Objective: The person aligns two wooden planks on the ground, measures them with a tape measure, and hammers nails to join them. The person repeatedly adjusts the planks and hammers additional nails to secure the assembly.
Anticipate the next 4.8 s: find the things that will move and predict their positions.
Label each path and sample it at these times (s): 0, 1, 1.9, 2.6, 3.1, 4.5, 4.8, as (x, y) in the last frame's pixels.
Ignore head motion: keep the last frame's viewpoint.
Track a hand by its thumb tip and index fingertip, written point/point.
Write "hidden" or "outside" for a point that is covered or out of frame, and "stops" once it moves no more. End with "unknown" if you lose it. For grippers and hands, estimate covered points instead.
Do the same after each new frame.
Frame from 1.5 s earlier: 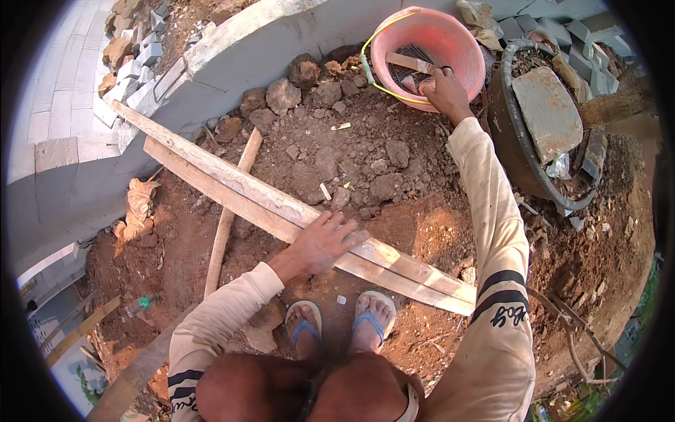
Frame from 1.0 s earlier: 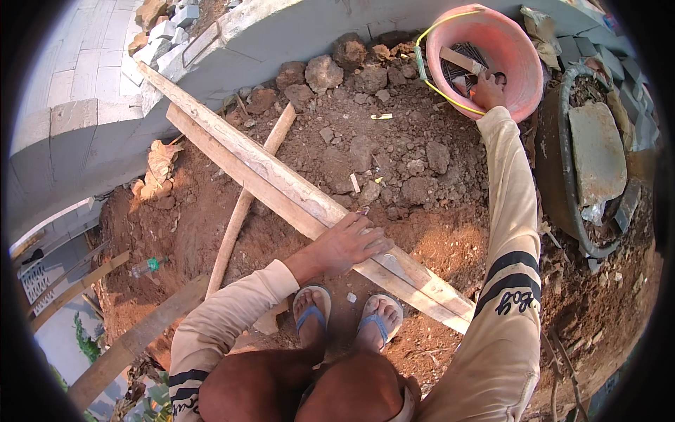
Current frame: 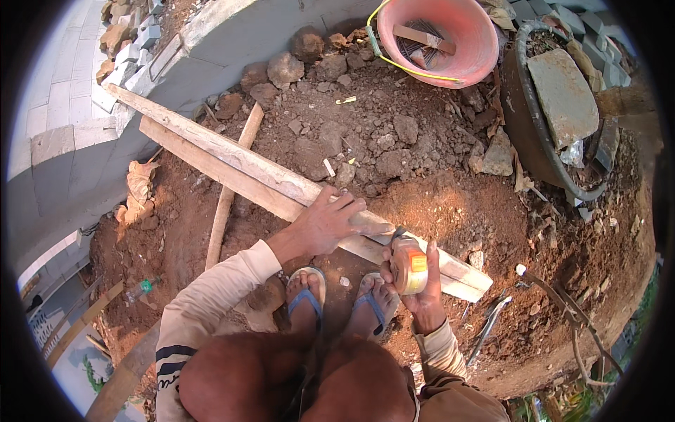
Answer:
orange tape measure: (409, 268) (388, 256) (428, 340) (389, 327) (390, 327) (397, 324) (396, 324)
shorter wooden plank: (295, 213) (296, 204) (326, 225) (346, 230) stops
longer wooden plank: (287, 184) (287, 175) (315, 192) (346, 205) stops
left hand: (341, 233)/(385, 225) (343, 229)/(358, 214) (337, 226)/(374, 212) (330, 226)/(371, 204) stops
right hand: (440, 238)/(396, 244) (377, 270)/(394, 232) (433, 340)/(435, 319) (394, 327)/(407, 316) (393, 326)/(407, 316) (398, 324)/(414, 313) (398, 324)/(414, 313)

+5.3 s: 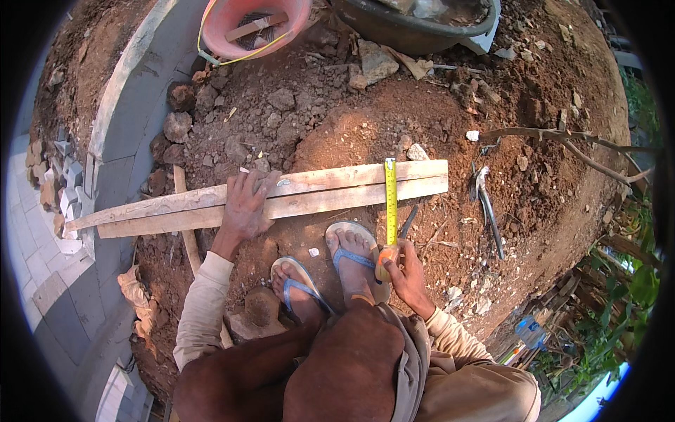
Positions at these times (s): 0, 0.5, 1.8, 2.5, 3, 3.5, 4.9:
orange tape measure: (387, 262) (387, 262) (433, 274) hidden hidden hidden hidden
shorter wooden plank: (276, 208) (276, 208) (274, 207) (241, 205) (262, 203) (272, 206) (291, 235)
longer wooden plank: (262, 188) (261, 188) (258, 187) (219, 184) (216, 184) (235, 182) (235, 182)
left hand: (268, 216)/(276, 171) (269, 218)/(277, 171) (270, 218)/(276, 171) (280, 209)/(286, 162) (276, 208)/(252, 170) (204, 220)/(215, 214) (176, 261)/(185, 239)
right hand: (387, 261)/(397, 243) (388, 261)/(398, 243) (431, 272)/(452, 251) (401, 186)/(390, 190) (396, 184)/(389, 186) (402, 222)/(397, 197) (396, 242)/(388, 204)

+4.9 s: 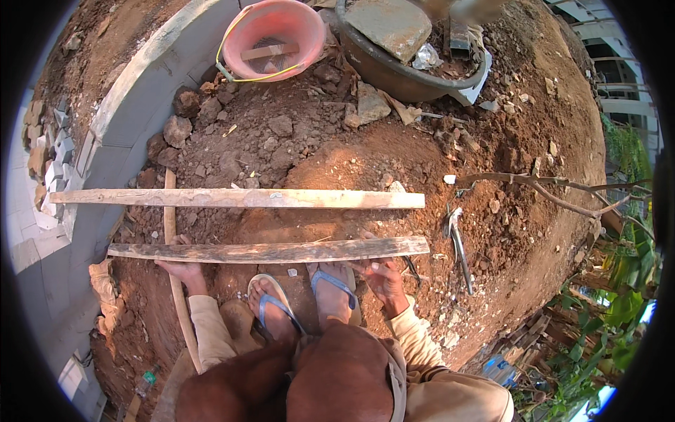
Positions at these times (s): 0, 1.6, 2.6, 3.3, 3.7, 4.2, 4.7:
shorter wooden plank: (272, 253) (267, 219) (90, 327) (211, 236) (221, 224) (236, 220) (251, 221)
right hand: (372, 268)/(367, 234) (453, 213)/(422, 163) (274, 162)/(259, 120) (425, 221)/(415, 215) (414, 213)/(412, 206) (415, 214)/(421, 205) (416, 214)/(418, 203)

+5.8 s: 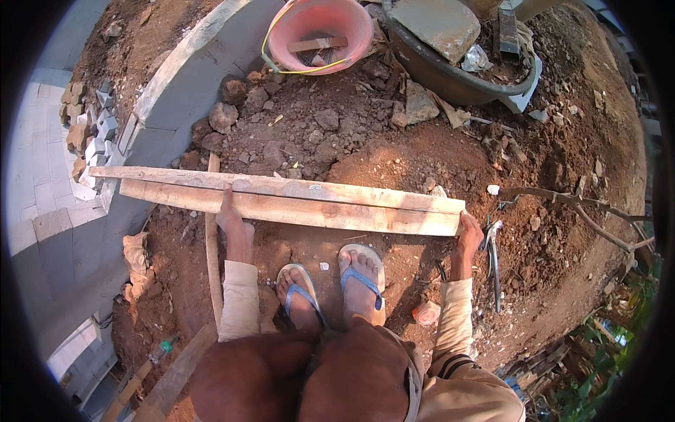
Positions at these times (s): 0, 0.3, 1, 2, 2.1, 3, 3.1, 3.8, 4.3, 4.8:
orange tape measure: (426, 313) (426, 313) (396, 286) (283, 215) (280, 217) (339, 252) (356, 265) (425, 310) stops
shorter wooden plank: (287, 211) (292, 210) (272, 204) (262, 197) (263, 197) (262, 197) (264, 197) (294, 208) stops
left hand: (228, 184)/(229, 184) (227, 183)/(229, 184) (234, 180)/(237, 184) (235, 177)/(240, 182) (236, 178)/(241, 183) (239, 179)/(242, 179) (238, 180)/(240, 181) (228, 183)/(229, 183) stops
right hand: (464, 214)/(461, 211) (462, 237)/(470, 229) (400, 300)/(396, 257) (283, 222)/(277, 206) (281, 222)/(276, 206) (337, 263)/(330, 236) (352, 277)/(342, 252) (420, 303)/(432, 293) (415, 304)/(431, 297) (415, 304)/(430, 297)

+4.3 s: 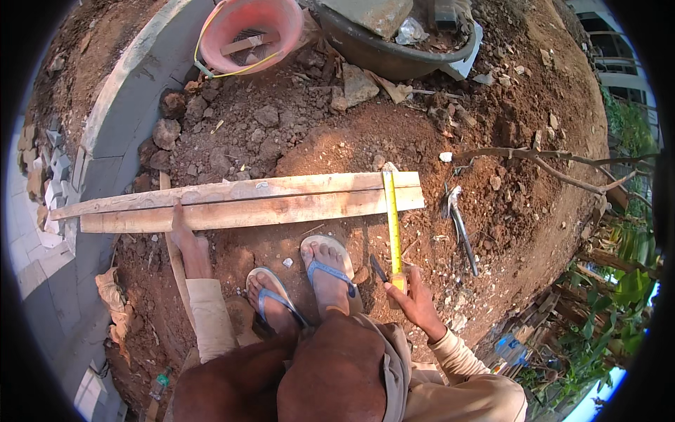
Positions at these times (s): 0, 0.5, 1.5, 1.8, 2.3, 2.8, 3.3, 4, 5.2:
orange tape measure: (398, 288) (397, 288) (399, 284) (419, 283) (397, 285) (397, 285) (397, 285) hidden hidden
shorter wooden plank: (251, 213) (251, 214) (252, 214) (252, 213) (252, 213) (234, 215) (218, 212) (219, 208) (177, 201)
longer wooden plank: (238, 190) (238, 190) (238, 190) (238, 190) (238, 190) (238, 190) (238, 190) (238, 190) (153, 187)
left hand: (178, 201)/(178, 198) (178, 201)/(178, 198) (178, 200)/(177, 199) (178, 199)/(178, 201) (179, 201)/(178, 201) (179, 200)/(178, 202) (186, 196)/(185, 200) (185, 193)/(187, 196) (116, 241)/(117, 249)
right hand: (388, 284)/(402, 274) (387, 284)/(402, 274) (390, 280)/(403, 269) (409, 279)/(433, 264) (421, 185)/(416, 185) (423, 183)/(414, 187) (427, 180)/(416, 187) (423, 178)/(418, 182) (318, 223)/(288, 172)

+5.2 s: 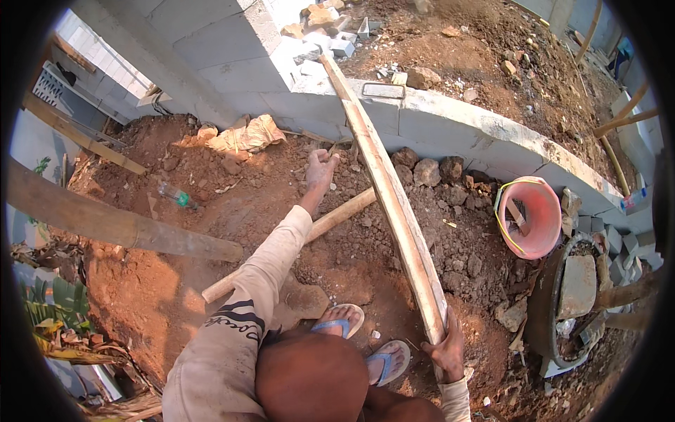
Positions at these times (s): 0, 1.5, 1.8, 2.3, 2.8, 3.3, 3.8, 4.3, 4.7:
shorter wooden plank: (398, 219) (390, 214) (390, 215) (392, 213) (404, 238) (410, 238) (410, 241) (403, 237) (401, 234)
longer wooden plank: (395, 186) (389, 188) (388, 188) (391, 188) (396, 200) (404, 194) (403, 197) (398, 201) (395, 205)
left hand: (337, 154)/(323, 151) (354, 103)/(348, 105) (355, 102)/(348, 105) (356, 95)/(346, 103) (384, 188)/(403, 192) (402, 195)/(405, 204) (397, 198)/(410, 201) (378, 201)/(409, 197) (378, 200)/(403, 202)
right hand: (423, 347)/(453, 309) (425, 347)/(451, 308) (428, 343)/(452, 307) (426, 346)/(451, 307) (425, 353)/(439, 312) (427, 362)/(434, 325) (426, 356)/(438, 318) stops

